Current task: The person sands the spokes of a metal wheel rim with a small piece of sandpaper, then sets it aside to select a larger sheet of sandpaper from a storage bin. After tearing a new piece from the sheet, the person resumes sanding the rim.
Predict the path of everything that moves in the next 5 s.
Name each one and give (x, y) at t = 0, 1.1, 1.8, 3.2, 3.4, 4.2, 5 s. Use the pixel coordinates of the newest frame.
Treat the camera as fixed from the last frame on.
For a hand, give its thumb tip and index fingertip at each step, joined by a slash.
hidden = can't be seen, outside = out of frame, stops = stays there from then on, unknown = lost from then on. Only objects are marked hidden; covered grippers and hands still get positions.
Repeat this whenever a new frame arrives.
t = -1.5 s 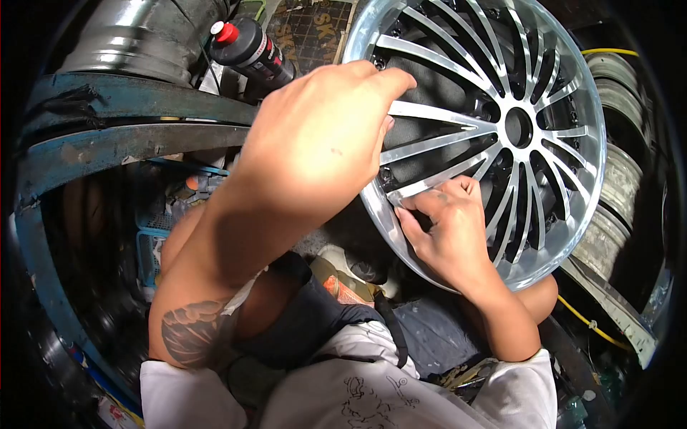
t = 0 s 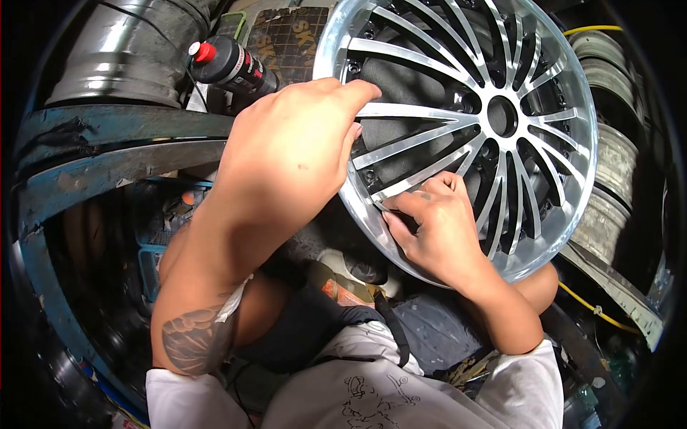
small gray and yellow sandpaper piece: (382, 207) (381, 201) (474, 163) (495, 222) (447, 199) (384, 200) (381, 207)
left hand: (349, 122)/(370, 92) (358, 159)/(404, 88) (370, 180)/(424, 101) (487, 198)/(485, 173) (435, 114)/(449, 74) (416, 95)/(419, 66) (408, 84)/(412, 54)
right hand: (391, 218)/(393, 210) (393, 211)/(394, 206) (469, 174)/(469, 167) (528, 208)/(493, 208) (444, 221)/(450, 205) (409, 219)/(389, 199) (403, 223)/(387, 211)

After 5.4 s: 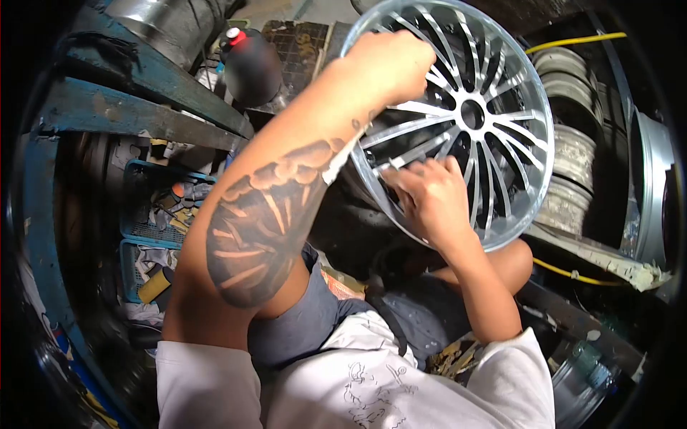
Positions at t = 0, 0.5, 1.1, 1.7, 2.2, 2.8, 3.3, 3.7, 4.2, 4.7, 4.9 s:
small gray and yellow sandpaper piece: (383, 175) (393, 164) (401, 167) (409, 177) (409, 172) (402, 167) (427, 182) (522, 260) (491, 277) (503, 281) (484, 261)
left hand: (413, 80)/(415, 63) (425, 107)/(428, 93) (394, 83)/(404, 76) (395, 89)/(413, 87) (382, 76)/(403, 72) (368, 74)/(392, 67) (400, 74)/(417, 68) (472, 319)/(464, 310) (358, 315)/(361, 311) (376, 320)/(372, 318) (353, 310)/(357, 308)
right hand: (401, 189)/(392, 178) (405, 183)/(397, 164) (412, 188)/(400, 163) (413, 194)/(408, 178) (418, 194)/(410, 176) (413, 188)/(400, 166) (436, 206)/(427, 185) (511, 272)/(517, 259) (484, 292)/(487, 274) (495, 296)/(497, 276) (479, 277)/(482, 255)

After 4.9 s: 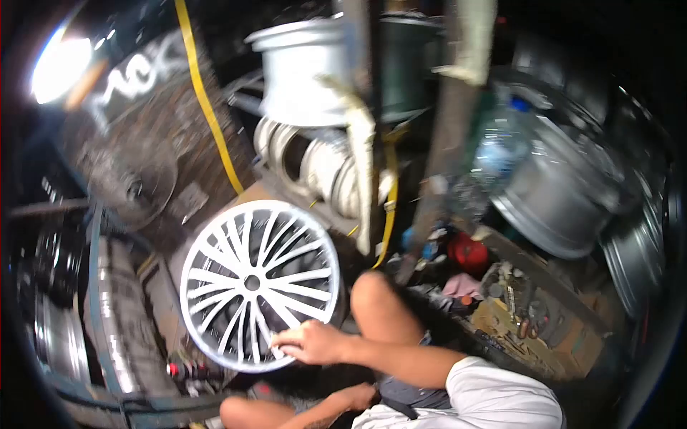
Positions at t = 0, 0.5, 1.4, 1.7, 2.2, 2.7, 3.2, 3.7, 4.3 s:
small gray and yellow sandpaper piece: (276, 345) (245, 334) (250, 350) (251, 355) (252, 354) (255, 354) (255, 356) (258, 350) (253, 354)
left hand: (370, 406)/(375, 402) (367, 404)/(375, 398) (369, 404)/(376, 397) (365, 399)/(373, 393) (368, 399)/(375, 392) (370, 397)/(376, 392) (375, 393)/(380, 388) (374, 392)/(377, 388) (356, 379)/(357, 377)
right hand: (284, 352)/(274, 345) (256, 337)/(250, 332) (258, 352)/(249, 348) (258, 354)/(248, 349) (263, 352)/(250, 350) (266, 354)/(253, 349) (270, 355)/(251, 351) (273, 353)/(255, 348) (267, 356)/(252, 352)

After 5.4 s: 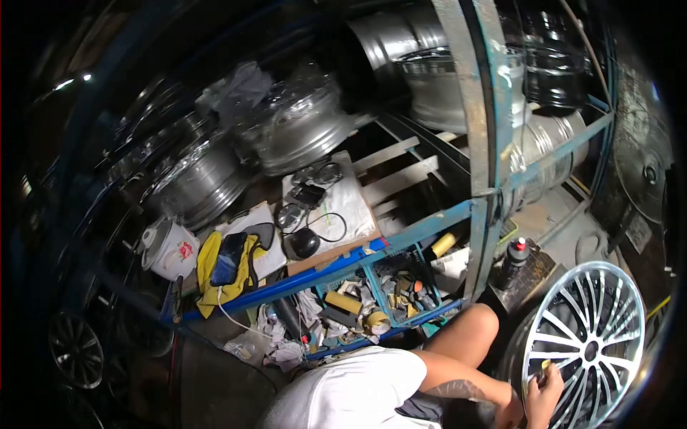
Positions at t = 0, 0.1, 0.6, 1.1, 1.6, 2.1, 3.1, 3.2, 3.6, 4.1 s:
small gray and yellow sandpaper piece: (544, 369) (549, 370) (566, 373) (565, 374) (566, 372) (568, 360) hidden hidden hidden (538, 354)
left hand: outside outside (563, 369)/(567, 364) (564, 367)/(563, 365) (568, 372)/(568, 369) (579, 302)/(582, 295) (571, 283)/(569, 282) stops
right hand: (536, 378)/(541, 371) (540, 384)/(549, 377) (562, 380)/(566, 377) (555, 386)/(566, 382) (556, 379)/(563, 373) (556, 372)/(564, 365) (623, 373)/(627, 366) unknown

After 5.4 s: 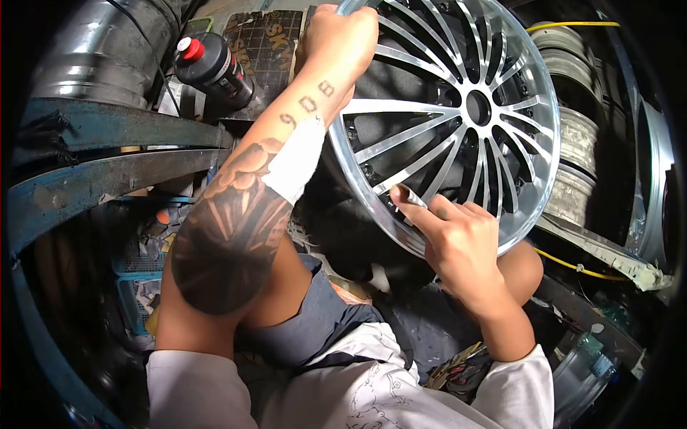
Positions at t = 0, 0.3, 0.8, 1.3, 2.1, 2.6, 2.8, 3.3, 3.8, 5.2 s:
small gray and yellow sandpaper piece: (409, 197) (393, 187) (433, 186) (477, 184) (396, 189) (385, 186) (385, 183) (472, 258) (520, 307) (488, 203)
left hand: (366, 19)/(364, 26) (360, 17)/(349, 17) (363, 19)/(348, 18) (481, 188)/(486, 168) (405, 41)/outside (400, 29)/outside (398, 28)/outside (353, 8)/outside (371, 16)/(347, 2) (390, 32)/(354, 11)
right hand: (424, 230)/(402, 200) (414, 217)/(392, 190) (444, 219)/(425, 192) (471, 190)/(469, 175) (413, 215)/(397, 191) (408, 210)/(387, 183) (412, 213)/(387, 186) unknown

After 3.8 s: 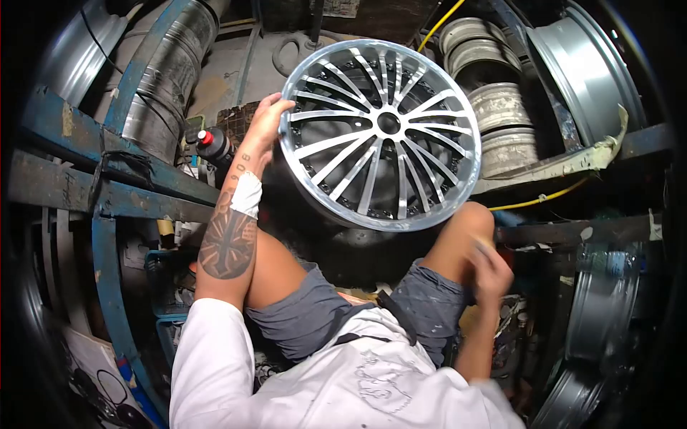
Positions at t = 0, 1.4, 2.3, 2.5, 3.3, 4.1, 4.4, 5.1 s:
small gray and yellow sandpaper piece: (482, 245) (384, 167) (341, 192) (333, 187) (335, 190) (348, 185) (350, 184) (369, 167)
left hand: (291, 100)/(282, 93) (306, 103)/(287, 98) (308, 96)/(297, 97) (308, 96)/(298, 97) (306, 92)/(293, 97) (301, 88)/(298, 92) stops
right hand: (473, 255)/(474, 243) (373, 179)/(367, 174) (350, 202)/(340, 192) (343, 198)/(330, 185) (357, 200)/(333, 187) (362, 195)/(345, 180) (366, 196)/(350, 179) (372, 181)/(367, 167)

